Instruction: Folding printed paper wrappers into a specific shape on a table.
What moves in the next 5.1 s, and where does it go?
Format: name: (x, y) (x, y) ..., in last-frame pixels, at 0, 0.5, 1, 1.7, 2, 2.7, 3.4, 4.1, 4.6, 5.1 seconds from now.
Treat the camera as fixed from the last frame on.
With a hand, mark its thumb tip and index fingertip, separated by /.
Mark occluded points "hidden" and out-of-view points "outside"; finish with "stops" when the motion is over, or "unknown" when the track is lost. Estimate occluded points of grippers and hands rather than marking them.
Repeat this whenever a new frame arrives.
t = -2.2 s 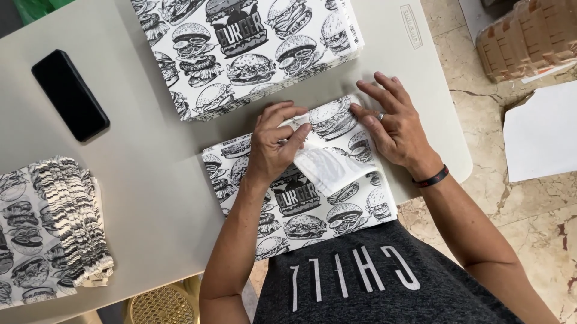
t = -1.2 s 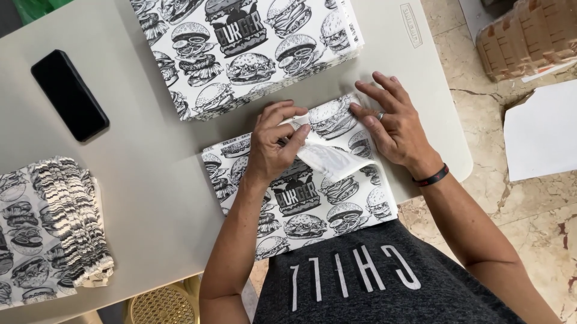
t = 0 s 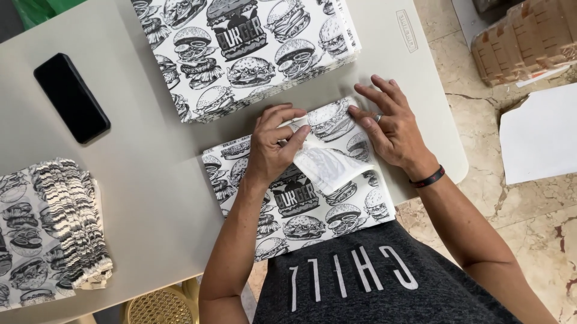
left hand: (309, 127)/(299, 147) (310, 129)/(297, 148) (308, 129)/(297, 143) (310, 129)/(299, 148) (311, 129)/(299, 148) (306, 130)/(300, 148) (308, 132)/(298, 127) (311, 129)/(302, 147) (306, 127)/(301, 132) (309, 127)/(302, 145)
right hand: (363, 120)/(349, 109) (356, 128)/(345, 122) (373, 122)/(353, 103) (361, 119)/(348, 109) (360, 124)/(346, 115) (364, 120)/(347, 107) (372, 119)/(351, 103) (362, 126)/(346, 119) (375, 123)/(351, 105) (360, 123)/(345, 116)

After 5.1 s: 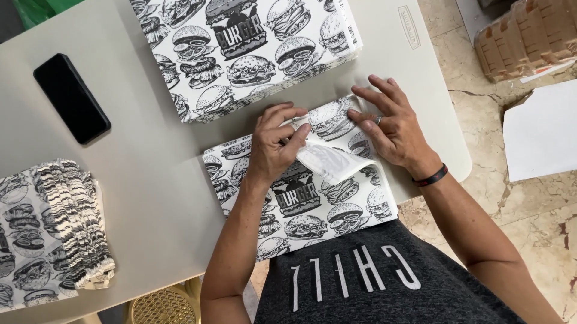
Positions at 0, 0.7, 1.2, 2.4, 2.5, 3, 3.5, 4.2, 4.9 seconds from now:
left hand: (310, 127)/(303, 144) (306, 129)/(297, 141) (312, 127)/(300, 147) (311, 127)/(299, 145) (312, 127)/(297, 146) (307, 125)/(299, 130) (310, 126)/(300, 145) (305, 127)/(298, 147) (309, 129)/(295, 145)
right hand: (362, 122)/(347, 115) (366, 120)/(348, 104) (364, 122)/(348, 115) (363, 122)/(347, 111) (363, 125)/(346, 115) (375, 119)/(351, 103) (365, 121)/(349, 109) (366, 120)/(347, 104) (365, 128)/(346, 116)

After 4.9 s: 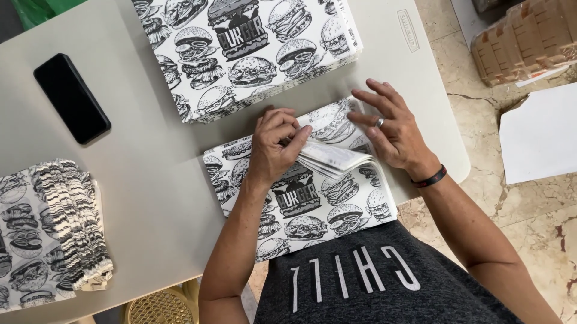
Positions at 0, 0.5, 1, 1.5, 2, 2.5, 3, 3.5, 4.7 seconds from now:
left hand: (310, 129)/(296, 145) (311, 128)/(296, 145) (311, 128)/(297, 145) (310, 128)/(299, 148) (312, 128)/(297, 146) (311, 129)/(294, 147) (311, 129)/(296, 146) (310, 132)/(301, 122) (306, 129)/(300, 148)
right hand: (366, 128)/(346, 116) (365, 120)/(350, 108) (359, 133)/(344, 122) (366, 122)/(349, 107) (359, 129)/(346, 119) (356, 138)/(342, 126) (358, 128)/(342, 123) (376, 119)/(350, 105) (368, 116)/(349, 106)

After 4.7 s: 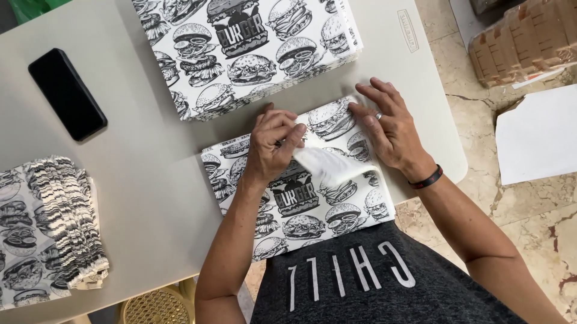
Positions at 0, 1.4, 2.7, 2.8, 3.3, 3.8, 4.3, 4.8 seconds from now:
left hand: (305, 128)/(299, 147) (311, 128)/(300, 144) (310, 126)/(296, 144) (309, 126)/(297, 143) (311, 126)/(300, 145) (305, 123)/(300, 127) (311, 125)/(302, 145) (308, 127)/(299, 148)
right hand: (368, 116)/(349, 105) (359, 125)/(341, 117) (357, 132)/(339, 122) (365, 130)/(341, 116) (363, 121)/(347, 111) (372, 116)/(351, 104) (362, 121)/(346, 113) (367, 117)/(349, 105)

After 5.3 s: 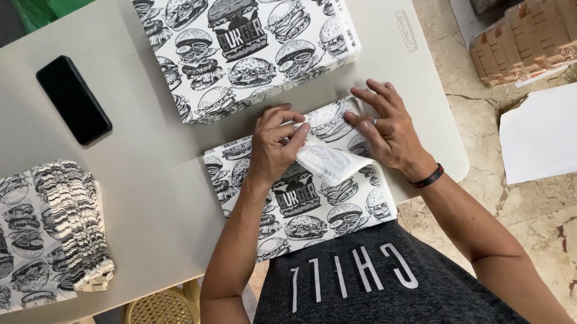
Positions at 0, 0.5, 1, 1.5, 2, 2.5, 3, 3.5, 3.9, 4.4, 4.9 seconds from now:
left hand: (310, 126)/(300, 146) (306, 126)/(297, 138) (311, 126)/(301, 146) (306, 127)/(299, 144) (311, 126)/(301, 145) (307, 126)/(298, 148) (310, 127)/(297, 145) (311, 128)/(295, 147) (312, 129)/(295, 147) (314, 139)/(313, 120) (321, 147)/(309, 131)
right hand: (359, 123)/(345, 116) (369, 118)/(350, 103) (361, 120)/(347, 110) (369, 116)/(350, 103) (361, 122)/(346, 112) (369, 116)/(349, 102) (362, 119)/(347, 110) (359, 125)/(343, 118) (356, 125)/(354, 117) (349, 129)/(352, 132) (340, 132)/(354, 136)

